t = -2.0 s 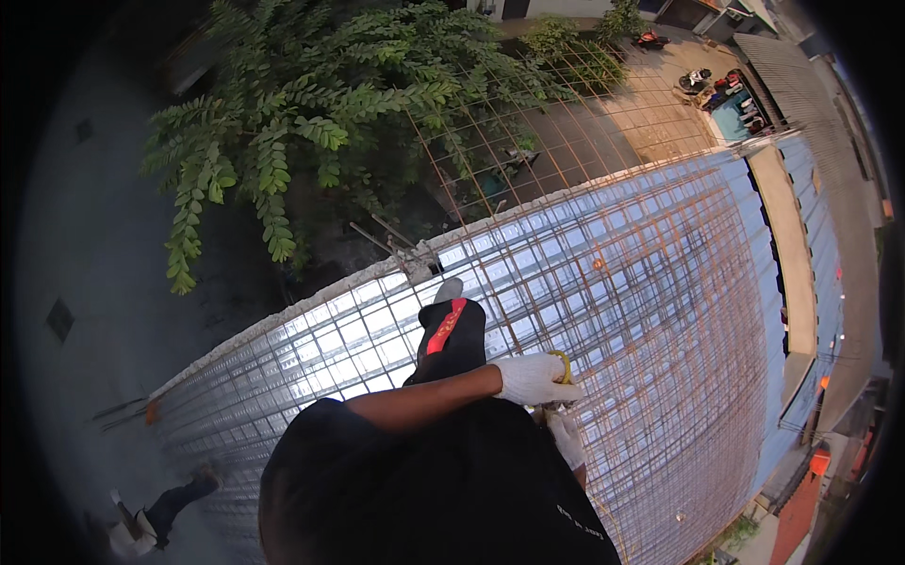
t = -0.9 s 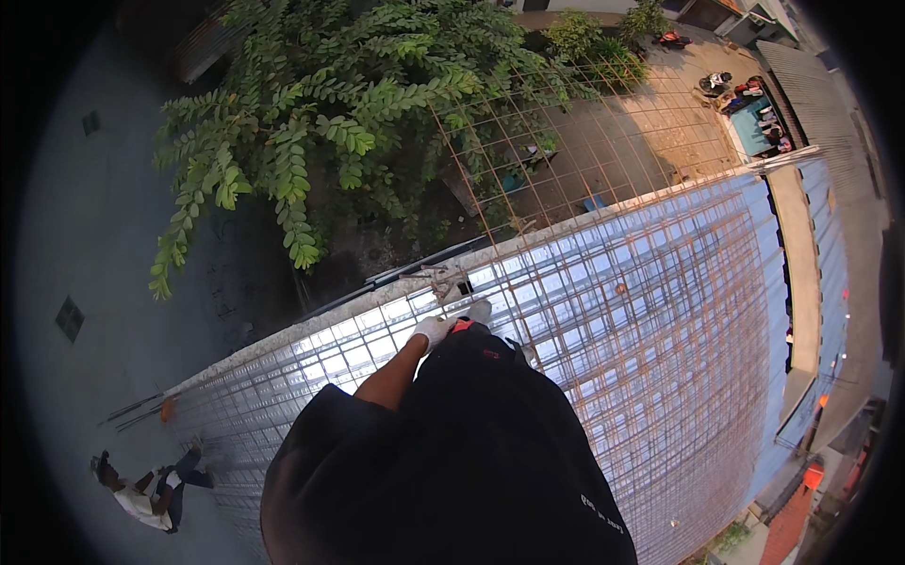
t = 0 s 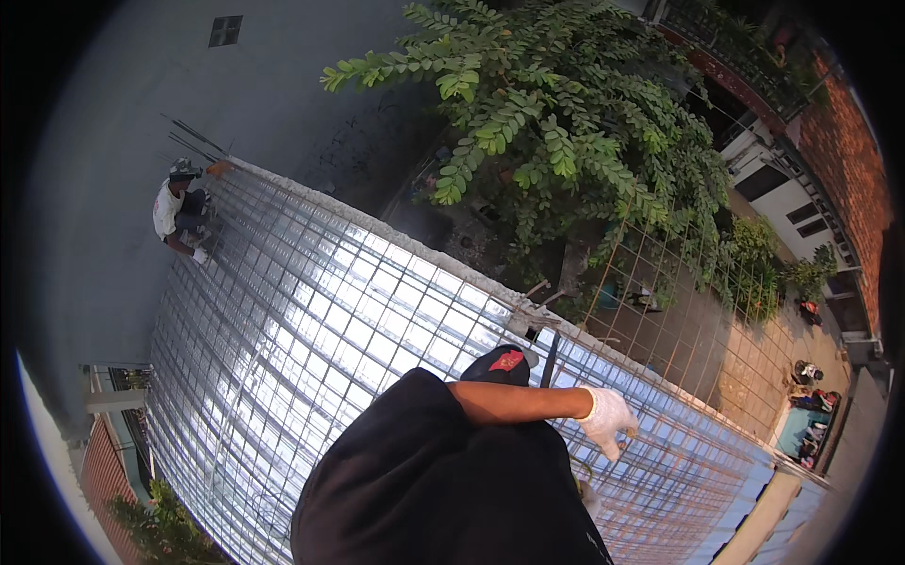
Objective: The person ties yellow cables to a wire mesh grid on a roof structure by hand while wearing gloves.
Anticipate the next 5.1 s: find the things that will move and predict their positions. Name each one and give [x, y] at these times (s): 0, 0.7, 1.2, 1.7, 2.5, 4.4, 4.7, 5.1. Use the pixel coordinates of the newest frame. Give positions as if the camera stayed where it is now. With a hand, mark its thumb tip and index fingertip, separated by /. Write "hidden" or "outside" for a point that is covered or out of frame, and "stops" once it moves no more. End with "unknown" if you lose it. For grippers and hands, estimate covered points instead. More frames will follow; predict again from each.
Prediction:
yellow cable: hidden [494, 475] [323, 432] [216, 389] [351, 548] outside outside outside
left hand: [610, 460]/[627, 434] [508, 501]/[508, 502] [319, 455]/[338, 429] [376, 542]/[389, 553] [346, 550]/[349, 530] [332, 541]/[367, 556] outside outside
right hand: [576, 482]/[580, 478] [498, 473]/[494, 465] [321, 432]/[327, 430] [195, 366]/[197, 370] [240, 401]/[244, 395] outside outside unknown

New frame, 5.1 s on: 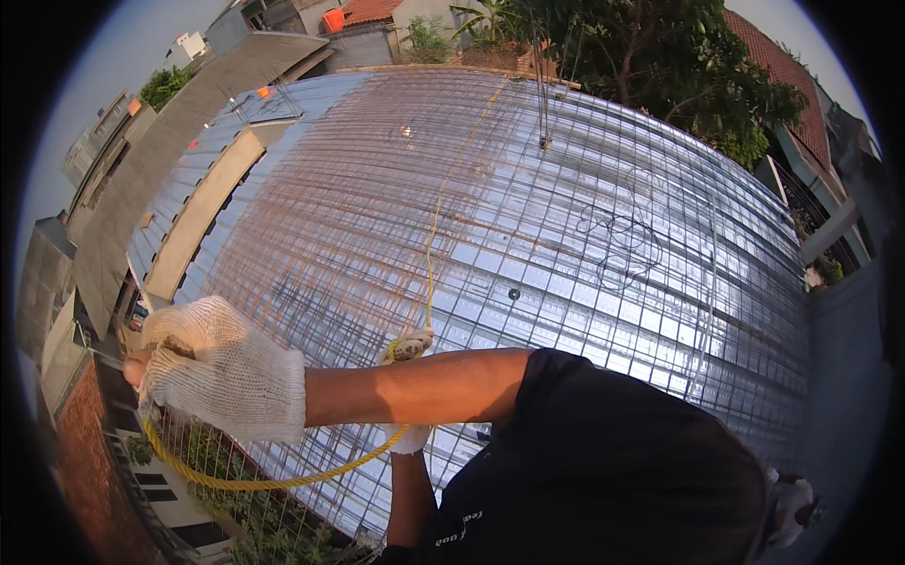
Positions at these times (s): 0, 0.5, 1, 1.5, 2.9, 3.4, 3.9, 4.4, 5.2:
yellow cable: [283, 480] [427, 393] [283, 418] [296, 323] [294, 176] [328, 100] [350, 107] [344, 70] [471, 17]
left hand: [410, 396]/[434, 385] [358, 410]/[382, 425] [261, 487]/[289, 504] [241, 348]/[264, 361] [352, 219]/[355, 225] [351, 143]/[357, 132] [337, 100]/[341, 107] [335, 64]/[344, 63] [351, 119]/[351, 121]
right hand: [135, 377]/[151, 373] [441, 368]/[443, 355] [384, 391]/[407, 378] [339, 291]/[347, 301] [293, 147]/[292, 151] [325, 80]/[320, 87] [355, 113]/[360, 110] [340, 80]/[348, 78] [470, 17]/[471, 19]

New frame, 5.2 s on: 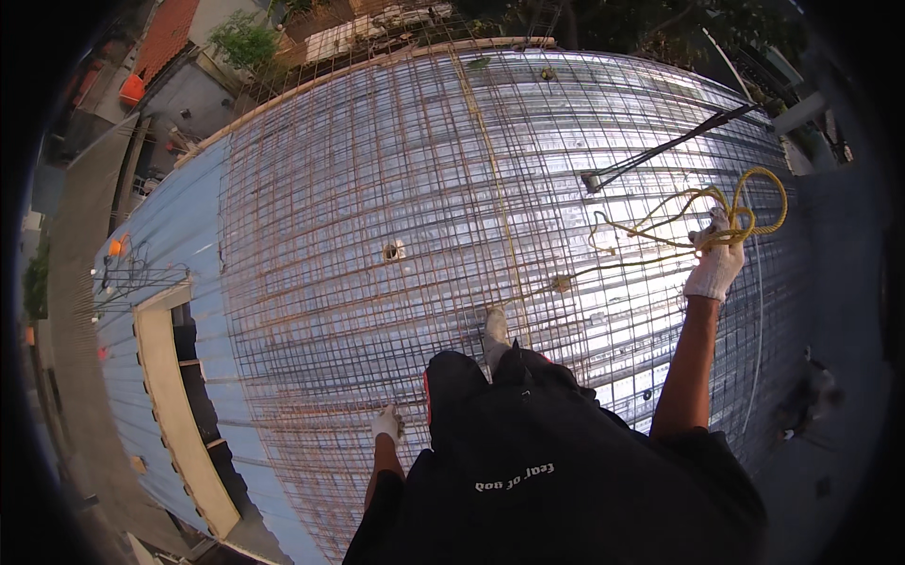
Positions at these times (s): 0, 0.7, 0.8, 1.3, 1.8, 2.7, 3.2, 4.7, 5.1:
yellow cable: [728, 226] [589, 135] [572, 120] [507, 87] [519, 39] [469, 47] [472, 92] stops
left hand: [390, 404]/[397, 410] [293, 213]/[298, 220] [277, 169]/[281, 175] [371, 98]/[367, 109] [354, 51]/[349, 62] [385, 11]/[383, 14] [449, 59]/[447, 66] [443, 54]/[440, 56] [443, 54]/[443, 55]
right hand: [721, 217]/[713, 213] [581, 128]/[582, 137] [572, 116]/[570, 120] [502, 90]/[508, 98] [518, 37]/[523, 45] [463, 46]/[470, 50] [462, 94]/[473, 94] [473, 105]/[481, 106] [473, 108]/[480, 111]

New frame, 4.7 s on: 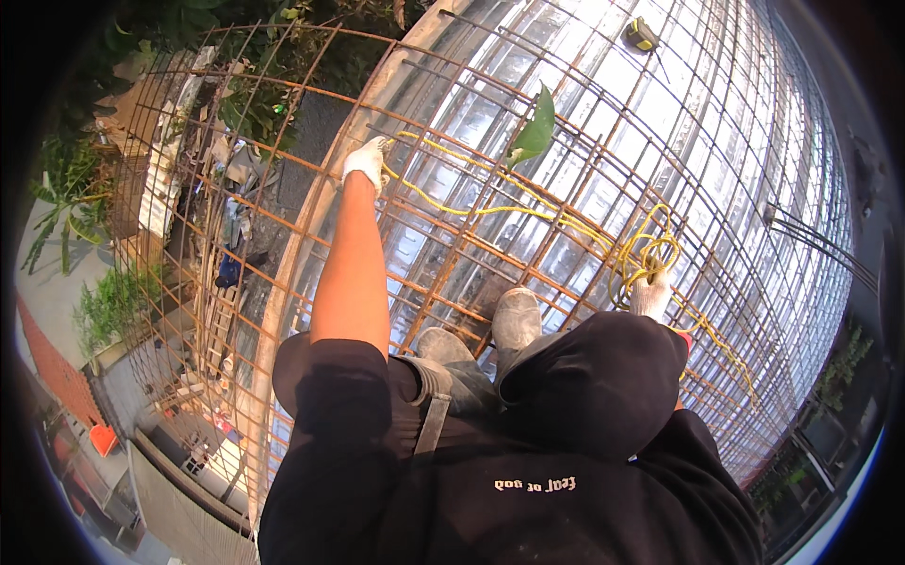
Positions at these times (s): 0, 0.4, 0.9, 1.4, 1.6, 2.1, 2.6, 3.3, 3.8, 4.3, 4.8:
yellow cable: [643, 254] [650, 265] [659, 265] [650, 262] [659, 259] [646, 264] stops
left hand: [381, 140]/[385, 155] [375, 136]/[376, 140] [418, 140]/[401, 138] [480, 186]/[475, 179] [486, 192]/[479, 183] [421, 193]/[411, 191] [462, 184]/[457, 153] [408, 205]/[396, 198] [348, 168]/[351, 173] [391, 196]/[396, 191] [403, 170]/[381, 176]
right hand: [644, 273]/[652, 257] [647, 279]/[656, 268] [663, 276]/[683, 261] [574, 245]/[578, 239] [599, 229]/[602, 229] [577, 274]/[576, 258] [563, 235]/[569, 234] [568, 223]/[568, 218] [526, 205]/[527, 177] [505, 225]/[505, 219] [531, 228]/[532, 217]

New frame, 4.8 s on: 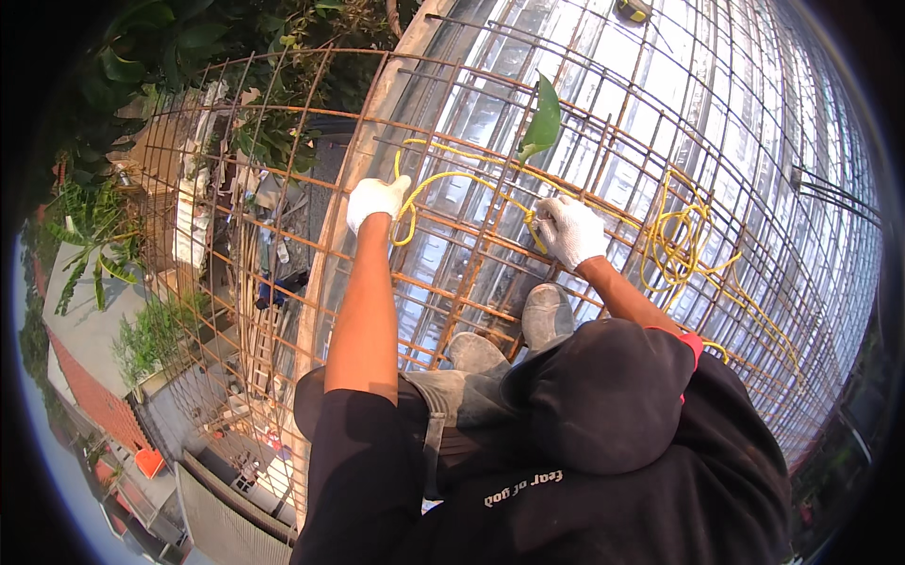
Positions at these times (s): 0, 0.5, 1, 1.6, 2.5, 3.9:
left hand: [408, 183]/[388, 192] [362, 156]/[370, 168] [289, 137]/[282, 140] [352, 147]/[320, 134] [324, 119]/[323, 112] [364, 159]/[338, 119]
right hand: [545, 220]/[544, 209] [545, 219]/[543, 210] [541, 228]/[542, 211] [542, 228]/[542, 210] [539, 228]/[539, 212] [662, 278]/[678, 242]

